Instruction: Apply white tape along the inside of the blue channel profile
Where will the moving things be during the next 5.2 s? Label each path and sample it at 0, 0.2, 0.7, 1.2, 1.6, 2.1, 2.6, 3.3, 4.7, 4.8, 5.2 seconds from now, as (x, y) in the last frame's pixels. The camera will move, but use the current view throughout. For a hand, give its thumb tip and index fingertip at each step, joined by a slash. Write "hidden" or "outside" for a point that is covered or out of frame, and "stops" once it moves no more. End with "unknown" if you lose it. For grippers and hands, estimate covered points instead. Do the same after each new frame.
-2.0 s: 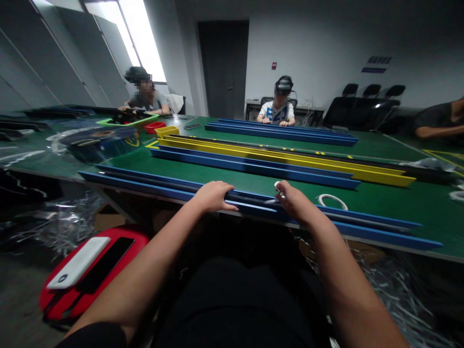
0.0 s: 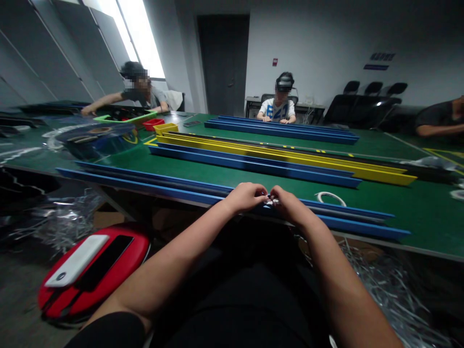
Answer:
long blue channel profile: (228, 198) (228, 198) (227, 198) (227, 199) (227, 197) (209, 193) (205, 192) (204, 193) (203, 193) (202, 192) (187, 189)
crumpled white tape backing strip: (271, 199) (273, 201) (266, 198) (273, 200) (277, 201) (283, 199) (285, 200) (280, 199) (288, 197) (288, 195) (287, 199)
left hand: (269, 199)/(268, 197) (270, 200)/(269, 198) (267, 199)/(266, 199) (265, 208)/(264, 188) (265, 214)/(253, 195) (231, 206)/(226, 186) (226, 206)/(222, 186) (239, 209)/(240, 186) (265, 215)/(256, 194) (264, 215)/(255, 196) (247, 208)/(242, 189)
right hand: (274, 203)/(271, 199) (271, 205)/(268, 196) (266, 201)/(268, 203) (276, 202)/(272, 205) (277, 201)/(276, 203) (278, 199)/(277, 202) (278, 198)/(281, 201) (272, 198)/(278, 202) (284, 198)/(284, 199) (284, 196)/(286, 196) (285, 200)/(282, 198)

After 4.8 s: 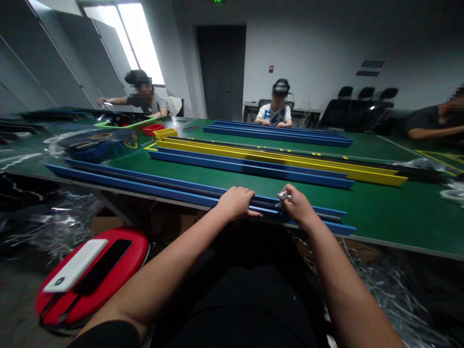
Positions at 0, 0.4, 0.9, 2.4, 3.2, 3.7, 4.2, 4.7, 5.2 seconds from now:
long blue channel profile: (202, 195) (186, 192) (178, 191) stops
crumpled white tape backing strip: (284, 196) (283, 201) (288, 207) (290, 189) (298, 190) (268, 204) (263, 210) (267, 196) (437, 234)
left hand: (262, 217)/(253, 198) (245, 210)/(240, 191) (237, 209)/(236, 188) (267, 214)/(264, 194) (272, 206)/(273, 209) (267, 199)/(279, 211) (272, 209)/(273, 208) (274, 203)/(271, 190) (254, 193)/(256, 188)
right hand: (280, 197)/(282, 198) (281, 201)/(278, 200) (285, 209)/(285, 213) (279, 187)/(286, 194) (290, 186)/(288, 193) (267, 205)/(262, 202) (268, 208)/(264, 202) (273, 204)/(264, 198) (335, 189)/(316, 181)

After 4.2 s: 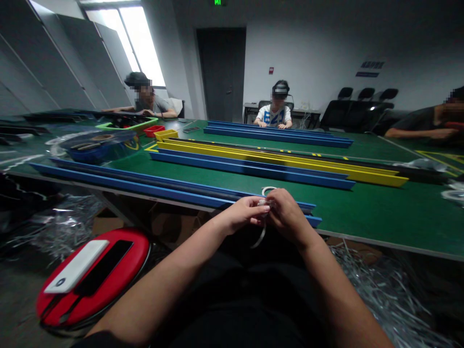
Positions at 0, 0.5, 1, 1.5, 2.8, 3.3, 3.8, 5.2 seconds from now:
long blue channel profile: (176, 191) (176, 191) (176, 191) (177, 190) (179, 191) (180, 191) (181, 192) (267, 206)
white tape roll: (273, 193) (273, 193) (273, 193) (273, 193) (298, 185) (318, 190) (322, 192) (322, 192)
crumpled white tape backing strip: (263, 211) (267, 197) (436, 234) hidden hidden hidden hidden hidden
left hand: (272, 210)/(273, 209) (274, 204)/(271, 190) (254, 193)/(256, 189) (258, 214)/(248, 194) (256, 215)/(247, 194) (256, 214)/(247, 193) (250, 213)/(250, 192) (257, 216)/(260, 192)
right hand: (268, 209)/(264, 203) (273, 205)/(264, 198) (335, 190)/(316, 182) (292, 199)/(280, 199) (310, 191)/(306, 191) (317, 197)/(318, 193) (248, 210)/(256, 194) (264, 196)/(267, 198)

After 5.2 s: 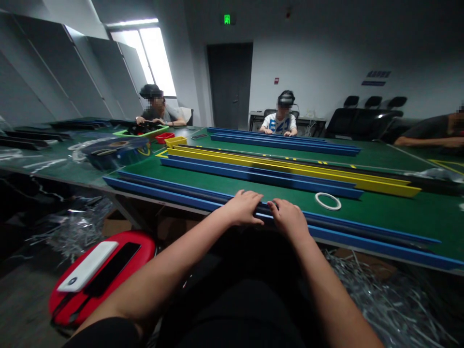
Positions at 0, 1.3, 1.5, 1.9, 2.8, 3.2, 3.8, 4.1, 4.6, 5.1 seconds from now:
long blue channel profile: (272, 214) (295, 218) (297, 214) (311, 195) (332, 139) (317, 151) (315, 136) (293, 155) (271, 203) (278, 211)
left hand: (262, 223)/(265, 199) (270, 224)/(267, 203) (279, 222)/(275, 201) (302, 216)/(295, 183) (284, 203)/(277, 156) (298, 201)/(277, 155) (322, 222)/(304, 162) (277, 210)/(289, 191) (250, 205)/(246, 179) (260, 215)/(251, 196)
right hand: (269, 203)/(272, 205) (293, 230)/(288, 220) (296, 224)/(300, 216) (321, 203)/(355, 188) unknown

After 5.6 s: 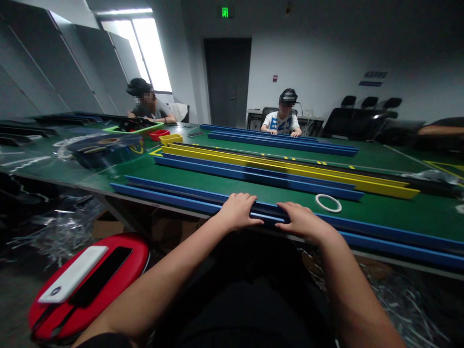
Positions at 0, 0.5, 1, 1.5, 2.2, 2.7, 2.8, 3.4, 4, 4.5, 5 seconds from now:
long blue channel profile: (279, 217) (283, 220) (318, 227) (327, 228) (330, 233) (357, 237) (357, 238) (350, 237) (355, 239) (348, 235) (343, 233)
left hand: (261, 223)/(257, 200) (227, 212)/(221, 195) (292, 227)/(274, 208) (269, 221)/(264, 197) (243, 216)/(239, 198) (292, 227)/(279, 209) (291, 228)/(281, 208) (249, 219)/(245, 201) (275, 225)/(268, 206) (247, 216)/(247, 199) (242, 206)/(242, 206)
right hand: (278, 224)/(277, 206) (231, 209)/(243, 202) (303, 213)/(301, 209) (280, 207)/(282, 204) (251, 216)/(261, 202) (298, 227)/(302, 210) (295, 225)/(300, 209) (256, 217)/(259, 202) (278, 221)/(280, 206) (259, 217)/(265, 202) (260, 217)/(266, 202)

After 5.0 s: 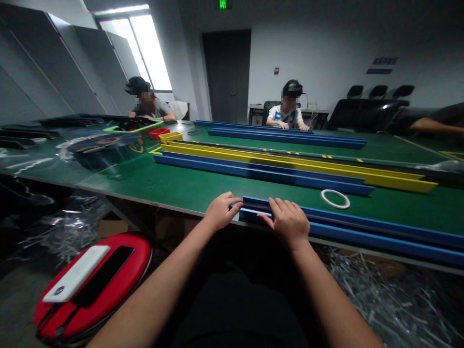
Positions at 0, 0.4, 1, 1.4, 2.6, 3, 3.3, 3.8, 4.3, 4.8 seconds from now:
left hand: (243, 204)/(243, 204) (241, 201)/(243, 205) (238, 194)/(244, 204) (238, 194)/(244, 205) (242, 204)/(242, 205) (244, 205)/(242, 205) (245, 204)/(242, 206) (243, 204)/(241, 204) (237, 209)/(245, 206) (242, 208)/(244, 207)

